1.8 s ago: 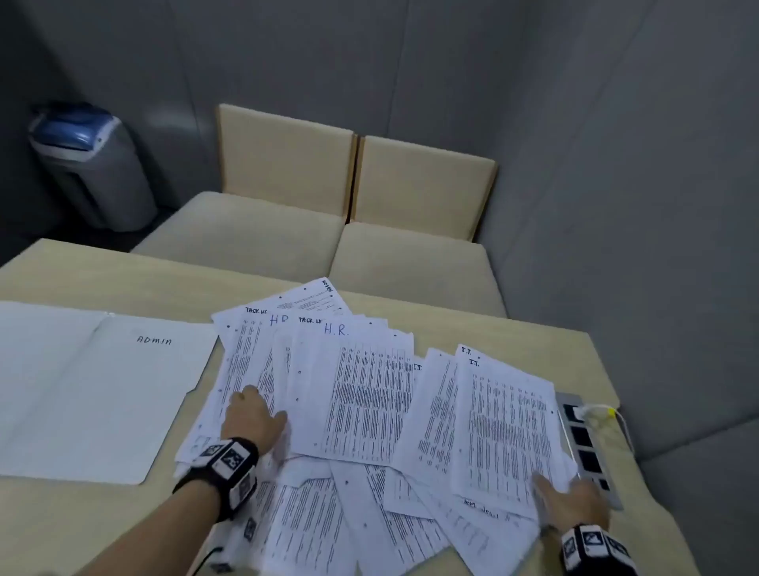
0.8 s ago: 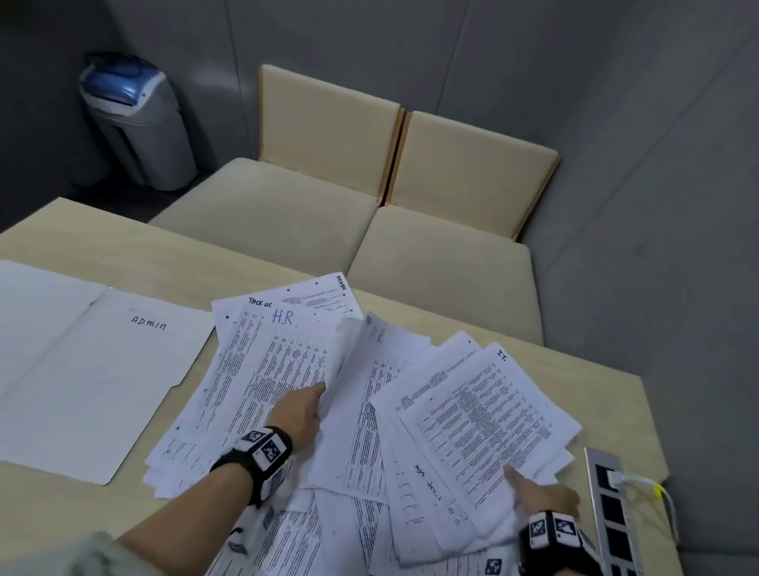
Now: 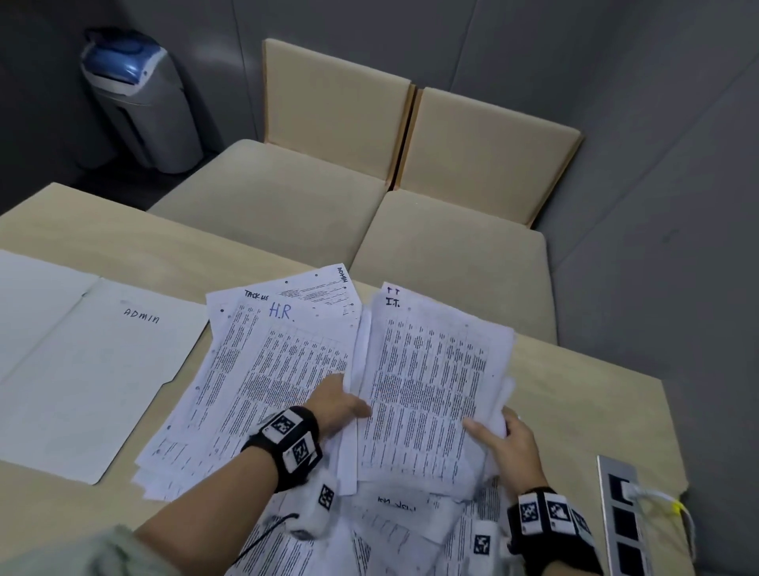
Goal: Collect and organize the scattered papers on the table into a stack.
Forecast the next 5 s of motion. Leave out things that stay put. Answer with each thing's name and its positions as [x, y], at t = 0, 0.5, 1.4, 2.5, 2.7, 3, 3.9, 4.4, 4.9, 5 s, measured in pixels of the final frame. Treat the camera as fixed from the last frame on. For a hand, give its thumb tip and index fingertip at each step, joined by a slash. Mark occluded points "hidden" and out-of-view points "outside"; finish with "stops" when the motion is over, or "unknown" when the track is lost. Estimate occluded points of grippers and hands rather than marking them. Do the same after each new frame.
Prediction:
stack of printed papers: [427, 398] [422, 385] [390, 383] [430, 537] [440, 538] [444, 522] [408, 437] [384, 406] [296, 404] [285, 404]
left hand: [379, 410]/[358, 394] [364, 427]/[368, 401] [331, 379]/[319, 351] [351, 492]/[338, 488] [368, 483]/[335, 483] [358, 428]/[356, 427] [353, 424]/[323, 390] [249, 382]/[230, 381] [222, 364]/[211, 346] [231, 363]/[220, 348]
right hand: [463, 423]/[475, 405] [466, 421]/[438, 418] [414, 406]/[419, 408] [480, 523]/[482, 502] [509, 526]/[504, 499] [504, 513]/[493, 486] [418, 471]/[429, 448] [418, 414]/[421, 400] [327, 396]/[336, 390] [324, 392]/[337, 388]

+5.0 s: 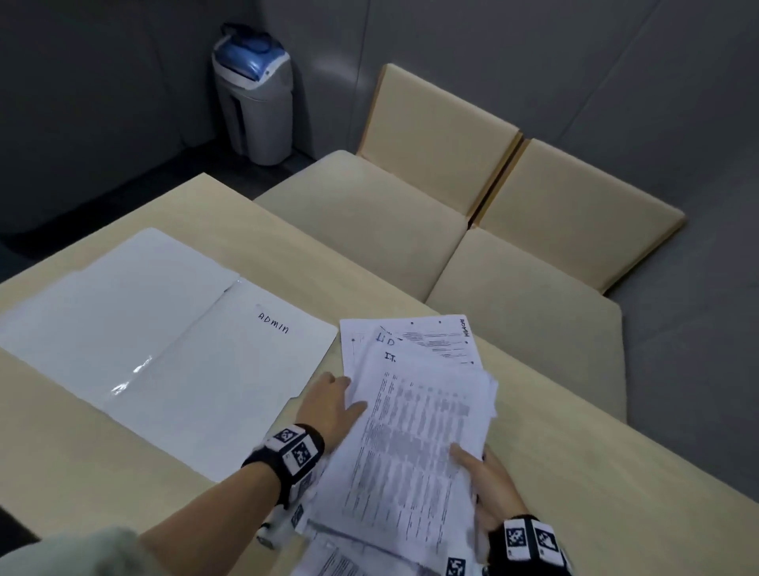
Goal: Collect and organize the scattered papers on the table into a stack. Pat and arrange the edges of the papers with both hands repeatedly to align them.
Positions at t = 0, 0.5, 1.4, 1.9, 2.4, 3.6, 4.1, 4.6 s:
stack of printed papers: [406, 449] [423, 464] [471, 473] [459, 417] [543, 490] [464, 421] [565, 317] [453, 420]
left hand: [363, 396]/[345, 374] [394, 393]/[379, 389] [401, 380]/[392, 350] [412, 356]/[397, 364] [375, 394]/[356, 381] [446, 426]/[475, 372] [411, 386]/[429, 328] [416, 377]/[417, 355]
right hand: [447, 447]/[451, 442] [459, 484]/[454, 462] [504, 498]/[503, 491] [482, 435]/[474, 436] [584, 502]/[574, 491] [545, 457]/[483, 431] [530, 406]/[552, 388] [484, 441]/[492, 436]

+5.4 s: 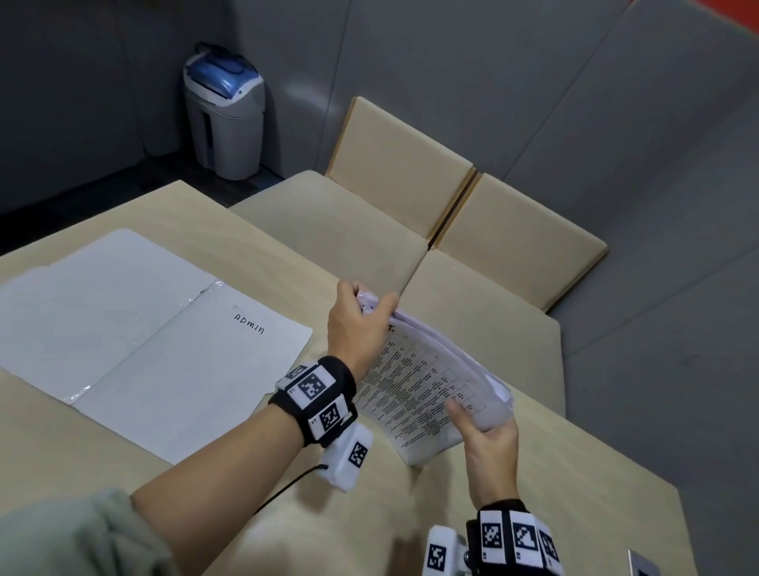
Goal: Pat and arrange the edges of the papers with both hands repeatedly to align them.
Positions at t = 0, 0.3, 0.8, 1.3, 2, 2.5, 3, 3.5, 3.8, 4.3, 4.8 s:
stack of printed papers: [429, 382] [429, 378] [428, 376] [473, 348] [427, 399] [413, 384] [421, 380] [435, 357] [455, 316] [482, 390] [457, 442]
left hand: [394, 290]/[373, 296] [401, 280]/[383, 293] [386, 356]/[379, 343] [394, 359]/[389, 338] [387, 390]/[368, 357] [364, 353]/[362, 353] [366, 369]/[358, 352] [386, 356]/[380, 320] [401, 338]/[394, 302] [374, 306]/[372, 298] [371, 357]/[387, 363]
right hand: [449, 403]/[472, 377] [447, 396]/[454, 377] [446, 401]/[445, 389] [494, 392]/[506, 376] [429, 442]/[445, 422] [438, 424]/[431, 414] [457, 433]/[452, 416] [494, 441]/[492, 423] [508, 445]/[475, 416] [538, 439]/[542, 402] [521, 468]/[502, 448]

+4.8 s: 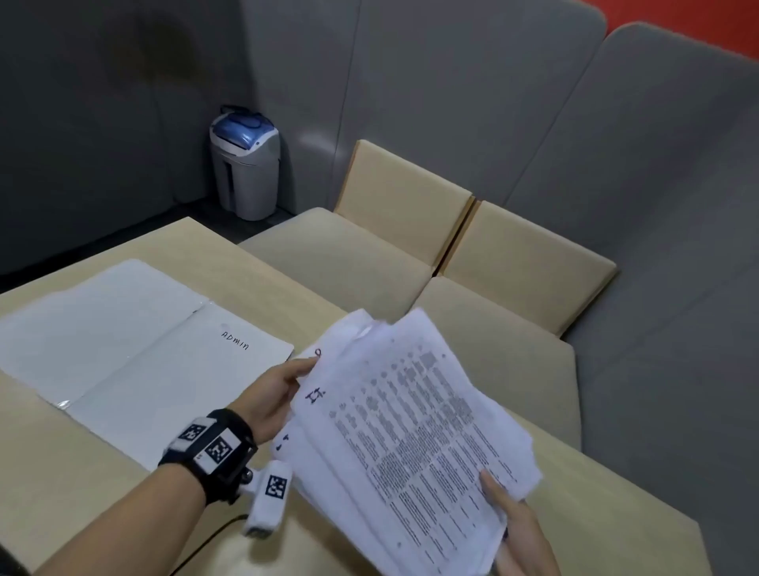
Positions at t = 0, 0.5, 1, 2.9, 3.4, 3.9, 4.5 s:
stack of printed papers: [409, 445] [436, 423] [439, 409] [440, 399] [440, 389] [442, 387] [367, 349]
left hand: [322, 359]/[345, 368] [343, 403]/[347, 382] [353, 400]/[357, 374] [395, 364]/[386, 320] [400, 343]/[392, 334] [378, 343]/[375, 350] [316, 328]/[305, 305]
right hand: [477, 475]/[463, 456] [493, 444]/[483, 419] [462, 484]/[477, 452] [505, 464]/[501, 451] [477, 420]/[478, 404] [479, 414]/[532, 384] [398, 381]/[388, 373]

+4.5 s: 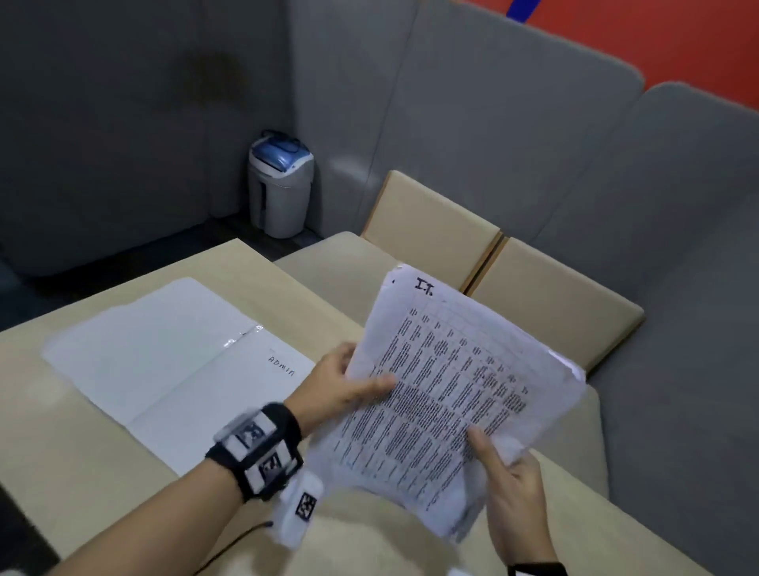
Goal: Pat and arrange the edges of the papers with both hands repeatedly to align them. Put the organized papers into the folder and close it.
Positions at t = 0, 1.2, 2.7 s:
stack of printed papers: [445, 398] [239, 416] hidden
white folder labeled ADMIN: [192, 375] [206, 390] hidden
left hand: [402, 375]/[377, 346] [99, 345]/[57, 325] unknown
right hand: [474, 433]/[465, 424] [241, 445]/[255, 441] unknown

